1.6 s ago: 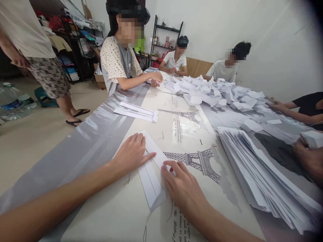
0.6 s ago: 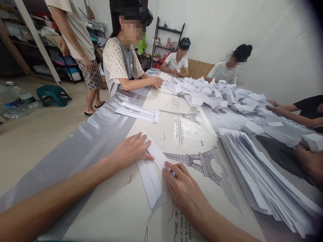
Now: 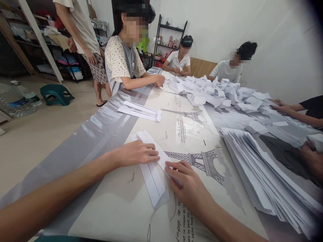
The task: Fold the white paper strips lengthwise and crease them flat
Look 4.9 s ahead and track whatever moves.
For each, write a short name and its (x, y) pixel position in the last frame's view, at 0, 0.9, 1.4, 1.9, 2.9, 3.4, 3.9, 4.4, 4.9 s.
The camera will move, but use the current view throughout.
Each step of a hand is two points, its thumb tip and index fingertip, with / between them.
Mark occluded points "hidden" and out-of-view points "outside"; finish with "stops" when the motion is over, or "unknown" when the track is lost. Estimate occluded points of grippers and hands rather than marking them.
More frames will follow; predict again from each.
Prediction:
white paper strip: (160, 157) (161, 159) (161, 162) (160, 161) (161, 159) (162, 155) (163, 155) (162, 147) (161, 154)
white paper strip with folded end: (152, 177) (145, 170) (141, 165) (141, 165) (145, 170) (149, 172) stops
right hand: (176, 175)/(164, 173) (174, 180)/(164, 178) (168, 180)/(162, 175) (167, 190)/(160, 185) (172, 178)/(164, 165) (182, 169)/(178, 161) (181, 167)/(175, 155) (186, 156)/(181, 157) (187, 166)/(182, 168)

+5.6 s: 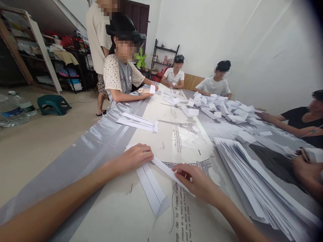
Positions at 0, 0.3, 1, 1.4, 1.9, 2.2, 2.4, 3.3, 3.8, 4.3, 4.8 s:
white paper strip: (161, 165) (161, 166) (156, 161) (156, 161) (158, 161) stops
white paper strip with folded end: (149, 183) (149, 183) (149, 183) (149, 183) (152, 180) (147, 174) (143, 170) (142, 168) (137, 165) stops
left hand: (154, 157)/(151, 162) (152, 155)/(153, 159) (153, 152)/(152, 157) (149, 153)/(147, 156) (157, 162)/(146, 155) (154, 157)/(147, 152) (150, 154)/(146, 151) (152, 154)/(146, 148) (149, 153)/(140, 146) stops
right hand: (177, 174)/(173, 177) (177, 173)/(169, 169) (182, 185)/(158, 172) (179, 186)/(159, 168) (177, 183)/(158, 166) (171, 179)/(158, 169) (170, 181)/(159, 173) (176, 187)/(170, 191) (177, 186)/(172, 191) (177, 183)/(175, 188) (176, 182)/(171, 184)

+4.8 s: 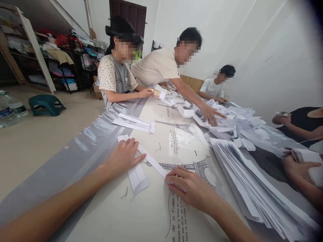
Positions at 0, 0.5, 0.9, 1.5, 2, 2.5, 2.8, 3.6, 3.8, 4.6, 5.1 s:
left hand: (145, 154)/(136, 149) (144, 154)/(137, 150) (144, 154)/(137, 150) (144, 154)/(136, 150) (144, 154)/(136, 150) (144, 154)/(137, 150) (145, 154)/(137, 150) (148, 160)/(146, 161) (148, 158)/(147, 162) (147, 158)/(147, 163) (148, 165)/(154, 162)
right hand: (173, 184)/(168, 187) (172, 184)/(168, 187) (173, 184)/(168, 187) (173, 184)/(168, 187) (173, 184)/(169, 187) (173, 185)/(170, 190) (173, 183)/(171, 190) (176, 179)/(171, 183) (182, 170)/(177, 171) (190, 162)/(190, 172) (190, 161)/(196, 172)

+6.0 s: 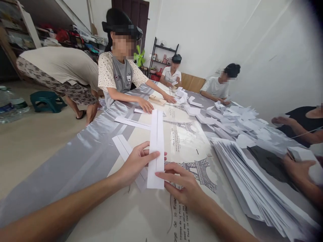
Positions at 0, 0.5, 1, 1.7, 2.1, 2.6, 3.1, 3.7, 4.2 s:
white paper strip: (157, 148) (153, 182) (164, 159) (161, 173) (158, 176) (155, 178) (155, 172) stops
white paper strip with folded end: (129, 159) (129, 159) (129, 164) (144, 178) (140, 178) stops
left hand: (162, 151)/(162, 148) (146, 181)/(155, 174) (143, 151)/(135, 148) (157, 161)/(157, 145) (156, 163)/(157, 145) (154, 161)/(154, 149) (154, 159)/(153, 148) (153, 156)/(153, 147) (153, 156)/(152, 148)
right hand: (168, 181)/(154, 176) (173, 180)/(167, 181) (177, 165)/(168, 161) (169, 191)/(161, 181) (169, 201)/(160, 185) (158, 217)/(153, 207) (159, 206)/(154, 210) (157, 206)/(149, 204) (156, 204)/(153, 208)

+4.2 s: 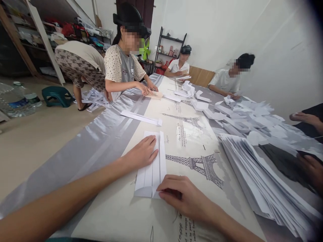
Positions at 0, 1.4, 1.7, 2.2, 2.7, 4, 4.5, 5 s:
left hand: (158, 150)/(158, 142) (159, 150)/(159, 143) (158, 150)/(158, 143) (158, 150)/(158, 142) (159, 180)/(160, 174) (159, 187)/(156, 174) stops
right hand: (161, 195)/(158, 198) (157, 194)/(157, 196) (157, 195)/(162, 185) (157, 196)/(164, 196) (155, 196)/(162, 193) (167, 193)/(170, 198) (168, 193)/(174, 200) (172, 196)/(163, 200)

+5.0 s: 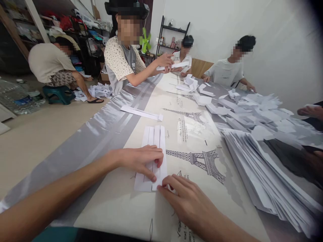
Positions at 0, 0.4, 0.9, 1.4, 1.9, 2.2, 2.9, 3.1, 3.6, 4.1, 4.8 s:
white paper strip: (160, 157) (160, 158) (160, 158) (160, 157) (160, 157) (160, 157) (161, 158) (160, 158) (160, 158) (159, 157) (165, 147)
left hand: (158, 181)/(155, 169) (159, 181)/(155, 169) (158, 182)/(155, 168) (158, 181)/(155, 168) (159, 181)/(156, 168) (159, 181)/(156, 169) (158, 190)/(156, 170) (159, 190)/(156, 169) (160, 191)/(156, 170) (161, 189)/(157, 170) (168, 172)/(169, 175)
right hand: (171, 190)/(162, 194) (169, 205)/(157, 191) (174, 214)/(162, 193) (184, 205)/(164, 188) (181, 211)/(167, 191) (176, 213)/(161, 192) (176, 191)/(156, 193) (178, 190)/(164, 195) (179, 195)/(161, 193) (164, 191)/(164, 188) (182, 172)/(178, 178)

